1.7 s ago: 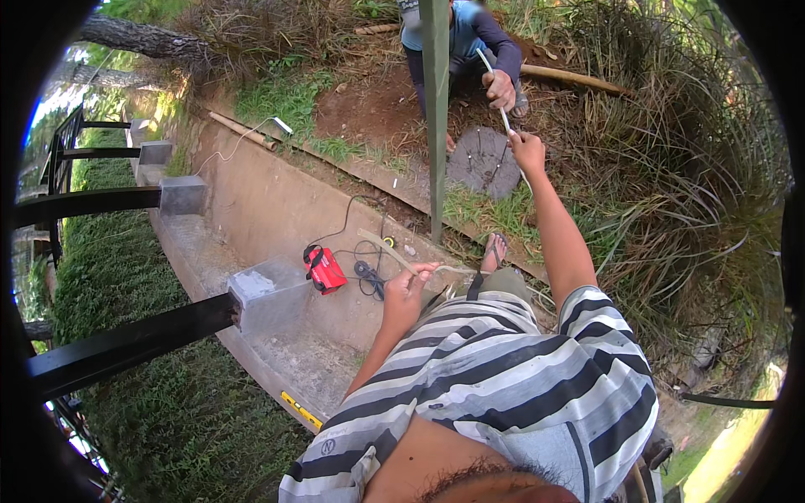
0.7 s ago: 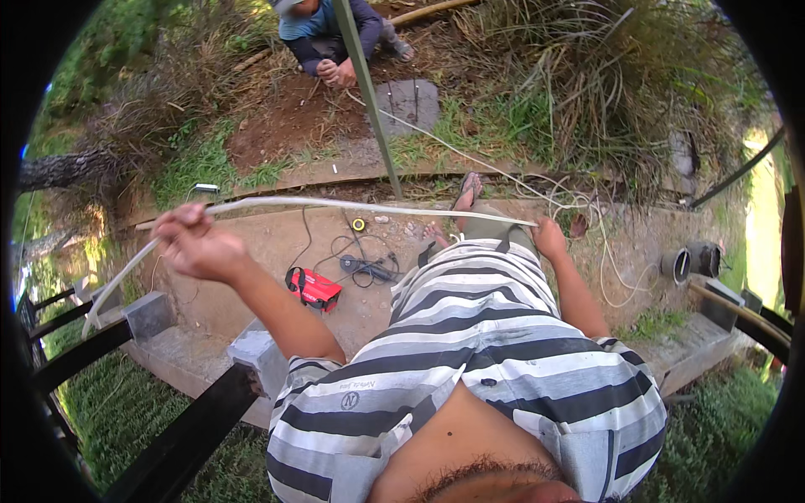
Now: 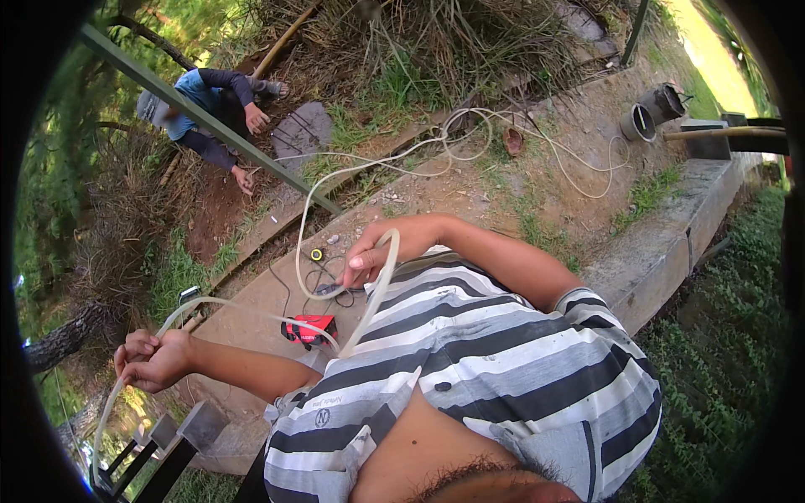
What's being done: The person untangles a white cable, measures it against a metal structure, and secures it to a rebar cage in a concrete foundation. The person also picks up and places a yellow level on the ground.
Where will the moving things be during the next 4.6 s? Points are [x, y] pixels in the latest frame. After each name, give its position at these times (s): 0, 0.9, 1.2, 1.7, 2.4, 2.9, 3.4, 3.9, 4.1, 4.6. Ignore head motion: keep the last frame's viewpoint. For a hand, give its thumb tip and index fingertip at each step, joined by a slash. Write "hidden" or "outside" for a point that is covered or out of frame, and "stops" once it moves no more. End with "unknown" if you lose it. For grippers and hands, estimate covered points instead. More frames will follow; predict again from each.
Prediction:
long translucent white cable (tube): [371, 308] [606, 194] [551, 191] [388, 239] [264, 265] [308, 217] [321, 215] [313, 223] [312, 219] [338, 181]
small white chalk-like stick: [274, 219] [274, 219] [274, 219] [274, 219] [274, 219] [274, 219] [282, 212] [269, 220] [300, 214] [503, 215]
left hand: [118, 378]/[122, 344] [607, 212]/[591, 205] [551, 218]/[545, 213] [393, 253]/[395, 243] [274, 264]/[277, 257] [312, 221]/[307, 220] [327, 216]/[323, 217] [322, 230]/[324, 228] [322, 231]/[323, 228] [318, 260]/[325, 258]
right hand: [359, 251]/[358, 269] [562, 226]/[558, 223] [548, 194]/[542, 189] [370, 255]/[359, 231] [261, 265]/[250, 264] [280, 217]/[281, 214] [281, 210]/[287, 205] [272, 218]/[273, 216] [308, 209]/[308, 208] [496, 209]/[495, 202]

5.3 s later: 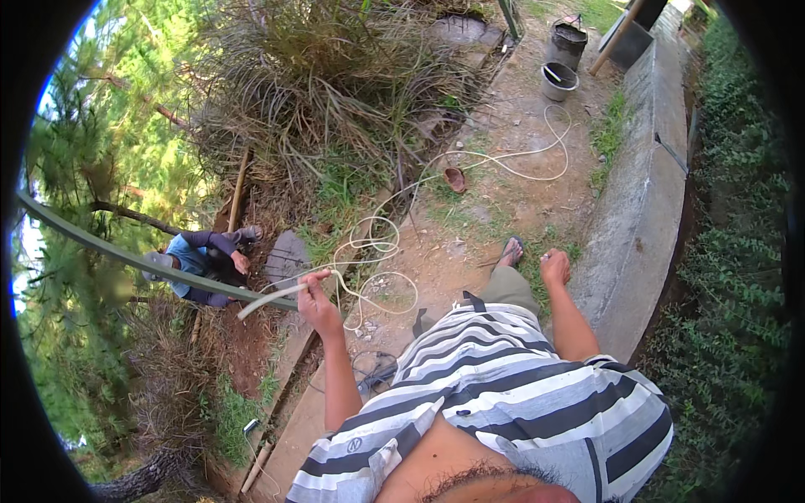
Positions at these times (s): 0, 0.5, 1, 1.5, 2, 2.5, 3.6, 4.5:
long translucent white cable (tube): [358, 258] [481, 101] [493, 57] outside outside outside outside outside
small white chalk-like stick: [546, 257] [589, 236] [592, 159] hidden hidden hidden hidden hidden
left hand: [311, 276]/[322, 276] [491, 100]/[496, 112] [501, 55]/[508, 65] outside/[500, 7] outside outside outside outside
right hand: [545, 258]/[549, 257] [591, 228]/[590, 230] [591, 155]/[590, 155] [603, 140]/[602, 142] [603, 94]/[602, 97] [592, 34]/[592, 35] [551, 12]/[549, 13] outside

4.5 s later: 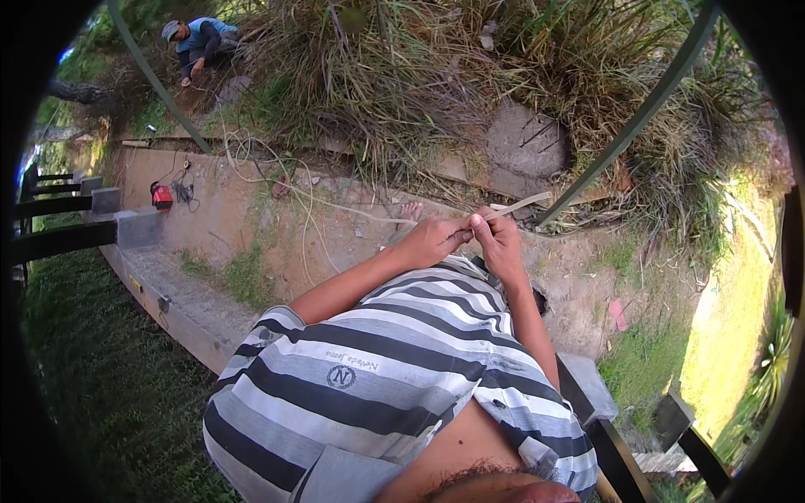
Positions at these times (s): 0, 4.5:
long translucent white cable (tube): [402, 221] [523, 185]
left hand: [471, 235]/[468, 232] [428, 174]/[423, 175]

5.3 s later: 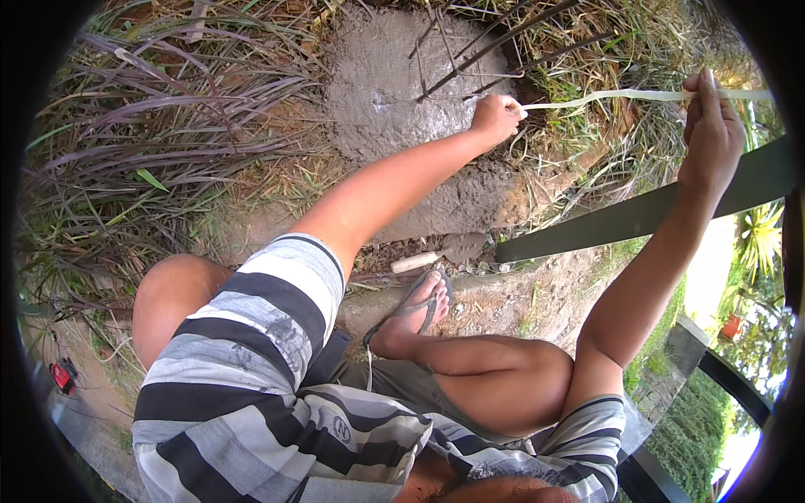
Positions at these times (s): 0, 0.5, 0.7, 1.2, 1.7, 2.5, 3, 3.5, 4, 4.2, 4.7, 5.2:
long translucent white cable (tube): [566, 103] [536, 84] [533, 78] [538, 81] [539, 82] [542, 82] [543, 83] [543, 83] [544, 83] [545, 82] [541, 77] [547, 81]
left hand: [524, 118]/[522, 120] [494, 100]/[488, 102] [490, 98]/[483, 96] [503, 94]/[495, 87] [509, 95]/[497, 84] [511, 92]/[507, 77] [508, 92]/[504, 83] [511, 91]/[503, 82] [519, 92]/[503, 84] [520, 93]/[505, 86] [521, 90]/[511, 91] [518, 90]/[507, 96]
right hand: [707, 77]/[688, 80] [653, 44]/[638, 38] [643, 37]/[627, 31] [652, 32]/[632, 34] [652, 31]/[633, 32] [651, 34]/[638, 38] [610, 29]/[616, 34] [577, 47]/[581, 45] [592, 41]/[594, 43] [593, 40]/[595, 42] [601, 42]/[602, 44] [609, 48]/[617, 56]

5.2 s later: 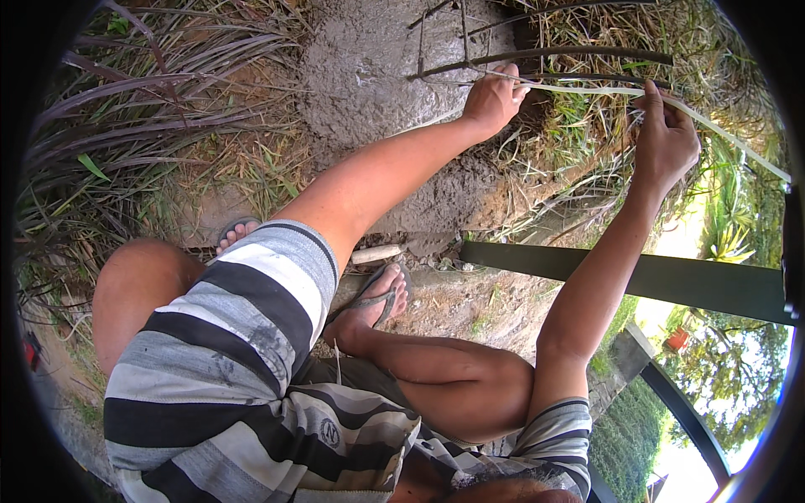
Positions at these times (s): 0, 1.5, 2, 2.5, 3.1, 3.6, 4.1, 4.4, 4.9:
long translucent white cable (tube): [560, 89] [552, 87] [556, 90] [556, 86] [531, 78] [525, 72] [516, 64] [513, 59] [516, 55]
small white chalk-like stick: hidden hidden hidden hidden hidden hidden [490, 114] [515, 105] [496, 99]
left hand: [521, 86]/[508, 90] [525, 86]/[506, 79] [525, 83]/[505, 80] [523, 82]/[506, 77] [504, 77]/[505, 78] [511, 74]/[497, 72] [516, 72]/[501, 67] [511, 69]/[500, 65] [510, 68]/[497, 64]
right hand: [647, 84]/[650, 92] [632, 73]/[632, 73] [635, 84]/[637, 91] [622, 79]/[626, 80] [551, 81]/[553, 76] [557, 81]/[554, 75] [509, 105]/[507, 97] [517, 108]/[521, 105] [499, 104]/[497, 99]

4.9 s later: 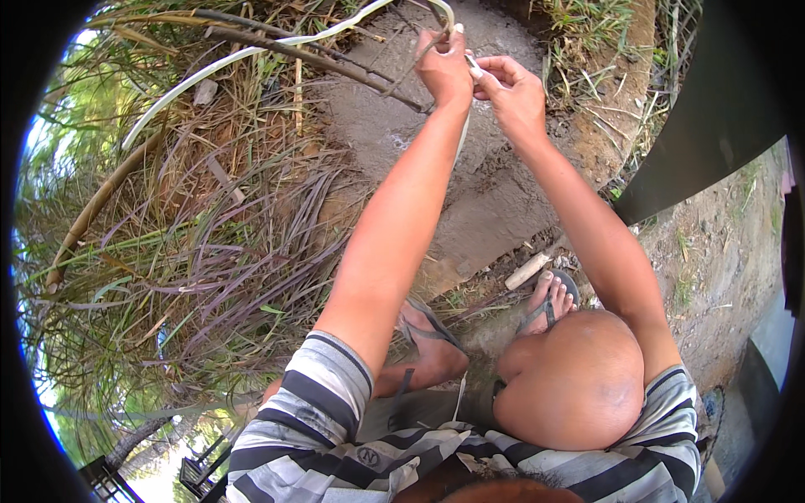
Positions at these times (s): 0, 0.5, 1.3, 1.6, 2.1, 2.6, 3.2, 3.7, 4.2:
long translucent white cable (tube): [448, 18] outside [457, 2] [463, 11] [455, 13] [451, 13] outside outside outside
small white chalk-like stick: [474, 68] [534, 98] [486, 172] [486, 188] [576, 113] [575, 113] [583, 104] stops
left hand: [461, 30]/[451, 39] [479, 26]/[456, 31] [474, 24]/[459, 36] [469, 28]/[459, 37] stops
right hand: [479, 70]/[478, 66] [537, 105]/[536, 91] [494, 179]/[498, 165] [491, 193]/[495, 181] [571, 119]/[580, 112] [571, 120]/[580, 112] [573, 109]/[583, 101] stops

